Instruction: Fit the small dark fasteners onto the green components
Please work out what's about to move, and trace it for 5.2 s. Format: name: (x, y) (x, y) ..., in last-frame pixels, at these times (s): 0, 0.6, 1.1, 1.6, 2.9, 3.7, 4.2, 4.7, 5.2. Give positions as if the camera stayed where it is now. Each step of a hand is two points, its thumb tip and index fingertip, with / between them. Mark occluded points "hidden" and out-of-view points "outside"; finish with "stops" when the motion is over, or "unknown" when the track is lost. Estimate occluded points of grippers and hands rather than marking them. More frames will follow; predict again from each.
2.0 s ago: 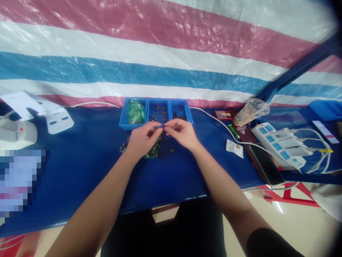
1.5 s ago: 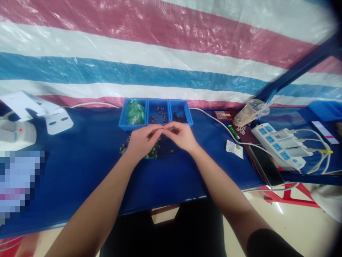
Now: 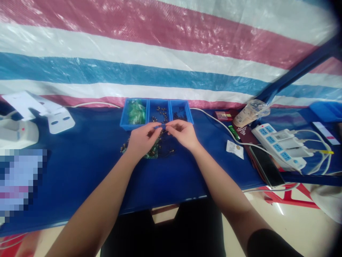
small dark fastener: (164, 126) (166, 126) (183, 117) (182, 117) hidden hidden hidden hidden hidden
small dark fastener: hidden hidden hidden hidden (168, 143) (164, 132) (164, 129) stops
left hand: (160, 130)/(160, 126) (161, 130)/(160, 125) (160, 130)/(161, 126) (160, 131)/(161, 127) (159, 131)/(161, 127) (166, 136)/(165, 130) (162, 133)/(163, 131) stops
right hand: (166, 128)/(167, 127) (167, 124)/(168, 128) (184, 114)/(184, 118) (184, 115)/(182, 118) (170, 146)/(168, 147) (167, 132)/(165, 132) (166, 129)/(166, 126) stops

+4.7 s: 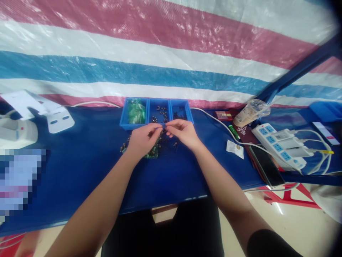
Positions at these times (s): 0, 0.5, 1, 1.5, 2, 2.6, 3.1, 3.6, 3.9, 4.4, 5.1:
right hand: (166, 128)/(166, 126) (166, 128)/(167, 125) (165, 129)/(166, 126) (165, 129)/(166, 126) (165, 130)/(166, 126) (165, 129)/(166, 127) (164, 131)/(163, 129) (164, 131)/(163, 133) (165, 129)/(165, 129) (165, 129)/(165, 129) (167, 127)/(166, 125)

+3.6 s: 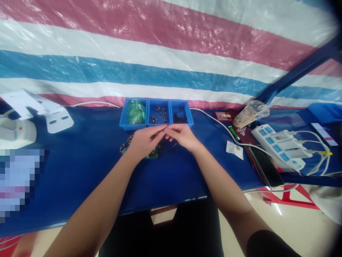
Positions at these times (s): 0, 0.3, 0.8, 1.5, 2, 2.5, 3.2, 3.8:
small dark fastener: (165, 128) (164, 127) (164, 128) (164, 126) (164, 126) (164, 127) (183, 117) (182, 119)
right hand: (164, 131)/(163, 134) (165, 129)/(165, 129) (165, 129)/(165, 129) (167, 127)/(166, 125) (167, 127)/(166, 126) (167, 127)/(166, 126) (185, 112)/(185, 114) (184, 118)/(183, 118)

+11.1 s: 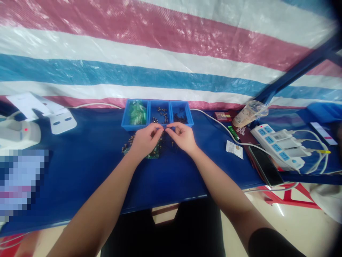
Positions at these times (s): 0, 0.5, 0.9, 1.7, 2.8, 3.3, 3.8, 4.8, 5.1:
small dark fastener: (165, 128) (164, 129) (165, 128) (165, 128) (166, 128) (168, 126) (171, 124) hidden hidden
left hand: (162, 131)/(161, 129) (161, 130)/(161, 131) (162, 130)/(162, 129) (162, 131)/(162, 129) (166, 135)/(167, 126) (163, 131)/(166, 126) (162, 130)/(164, 127) (167, 137)/(164, 142) (167, 138)/(160, 143)
right hand: (167, 130)/(167, 128) (167, 130)/(167, 128) (167, 130)/(167, 129) (168, 129)/(167, 128) (166, 130)/(166, 135) (169, 126)/(169, 127) (176, 123)/(174, 122) (165, 132)/(158, 132) (165, 132)/(158, 137)

